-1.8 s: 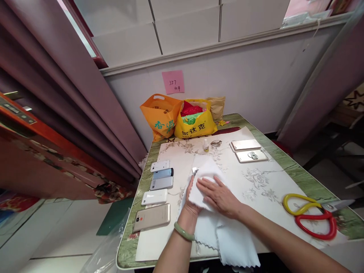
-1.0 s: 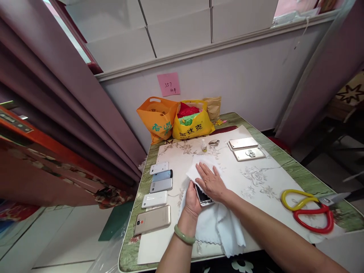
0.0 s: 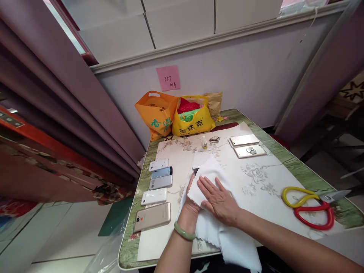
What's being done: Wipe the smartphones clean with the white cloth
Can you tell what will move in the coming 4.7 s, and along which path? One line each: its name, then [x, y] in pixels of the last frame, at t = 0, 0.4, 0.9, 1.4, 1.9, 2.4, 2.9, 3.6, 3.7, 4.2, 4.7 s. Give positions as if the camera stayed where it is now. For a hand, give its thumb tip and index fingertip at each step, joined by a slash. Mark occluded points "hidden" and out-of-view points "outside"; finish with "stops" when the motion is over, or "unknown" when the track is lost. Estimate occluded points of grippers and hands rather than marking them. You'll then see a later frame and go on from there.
white cleaning cloth: [221, 225] [221, 213] [227, 210] [217, 216] [225, 207] [228, 206] [228, 213] [224, 207] stops
pale gold smartphone with white front: [198, 180] [204, 187] [204, 183] [205, 185] [203, 186] [211, 185] [214, 192] [198, 171] [202, 170] [206, 189] [206, 185]
left hand: [194, 176]/[201, 171] [196, 173]/[205, 169] [195, 173]/[204, 169] [201, 175]/[202, 173] [198, 171]/[195, 170] [211, 165]/[207, 170] [216, 170]/[213, 179] [182, 160]/[183, 164] [188, 161]/[188, 167] [208, 187]/[201, 192] [211, 175]/[208, 181]
right hand: [201, 199]/[197, 181] [199, 171]/[199, 159] [228, 158]/[218, 157] [208, 177]/[206, 174] [218, 160]/[217, 165] [212, 171]/[216, 178] [215, 170]/[210, 175] [211, 171]/[206, 175] [215, 166]/[209, 170] [214, 169]/[212, 175] [215, 167]/[209, 171]

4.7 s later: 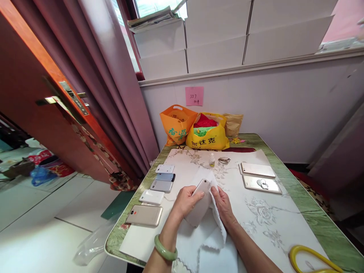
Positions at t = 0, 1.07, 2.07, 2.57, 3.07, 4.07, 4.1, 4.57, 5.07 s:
white cleaning cloth: [212, 231] [210, 234] [214, 237] [209, 232] [216, 237] [209, 230] [209, 229] [209, 226] [212, 234]
pale gold smartphone with white front: [198, 202] [196, 185] [206, 208] [195, 183] [208, 205] [195, 182] [195, 182] [192, 190] [206, 205]
right hand: [212, 188]/[207, 189] [209, 191]/[205, 191] [215, 186]/[210, 187] [206, 194]/[200, 194] [217, 184]/[211, 190] [208, 190]/[202, 189] [210, 189]/[203, 188] [211, 188]/[203, 190] [213, 187]/[207, 189]

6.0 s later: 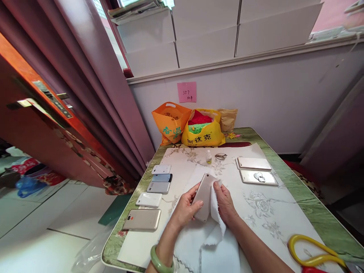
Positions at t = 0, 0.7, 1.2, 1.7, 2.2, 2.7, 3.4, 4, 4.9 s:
pale gold smartphone with white front: [204, 196] [198, 185] [195, 187] [202, 203] [200, 208] [200, 216] [197, 212] [203, 183] [207, 197]
left hand: [205, 200]/[201, 181] [182, 183]/[187, 180] [202, 189]/[200, 185] [206, 208]/[207, 199] [205, 203]/[202, 202] [201, 208]/[198, 209] [204, 204]/[201, 207] [201, 178]/[198, 180] [199, 203]/[209, 205]
right hand: [214, 182]/[208, 184] [214, 182]/[210, 182] [212, 185]/[206, 187] [209, 188]/[205, 193] [209, 187]/[208, 189] [223, 181]/[208, 181] [207, 189]/[211, 196] [209, 187]/[207, 189] [220, 178]/[219, 184]

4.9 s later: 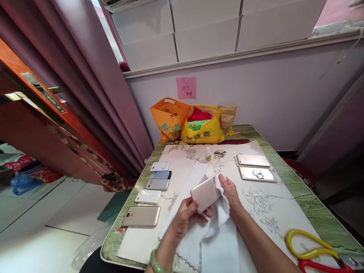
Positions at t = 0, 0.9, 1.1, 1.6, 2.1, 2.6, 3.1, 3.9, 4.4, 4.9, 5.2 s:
white cleaning cloth: [214, 227] [213, 222] [213, 221] [206, 228] [208, 227] [211, 224] [211, 220] [212, 226] [212, 226] [208, 221] [209, 221]
pale gold smartphone with white front: [206, 193] [207, 196] [208, 197] [190, 185] [200, 189] [203, 203] [204, 183] [204, 201] [203, 203] [195, 173] [194, 172]
left hand: [198, 200]/[208, 202] [208, 190]/[209, 192] [209, 192]/[210, 193] [185, 184]/[188, 183] [197, 186]/[199, 182] [208, 196]/[200, 204] [202, 177]/[201, 184] [196, 194]/[202, 209] [209, 187]/[208, 194] [189, 166]/[192, 169] [188, 167]/[191, 170]

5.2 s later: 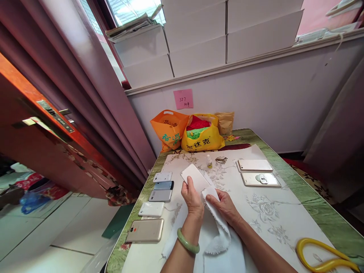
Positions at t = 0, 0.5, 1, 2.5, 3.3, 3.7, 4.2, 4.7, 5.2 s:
white cleaning cloth: [213, 234] [216, 239] [215, 243] [214, 240] [214, 237] [212, 238] [211, 235] [214, 237] [215, 236]
pale gold smartphone with white front: [196, 182] [210, 201] [209, 211] [198, 186] [198, 182] [206, 193] [205, 215] [204, 184] [211, 202]
left hand: [189, 177]/[193, 180] [210, 208]/[210, 209] unknown
right hand: [207, 196]/[205, 198] [222, 182]/[219, 185] [215, 188]/[213, 190] [209, 195]/[206, 199] [212, 192]/[205, 190] [222, 184]/[219, 189] [217, 192]/[217, 198] [210, 193]/[208, 197] [218, 186]/[214, 193]

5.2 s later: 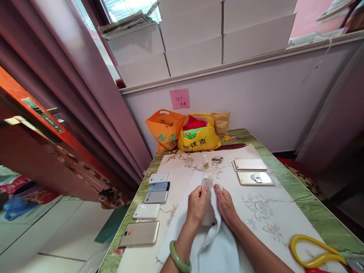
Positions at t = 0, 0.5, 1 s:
pale gold smartphone with white front: [208, 202] [194, 184] [207, 202]
left hand: [208, 186]/[203, 198] [188, 176]/[192, 182] [205, 188]/[203, 196]
right hand: [215, 186]/[211, 192] [206, 195]/[204, 199] [212, 188]/[208, 195]

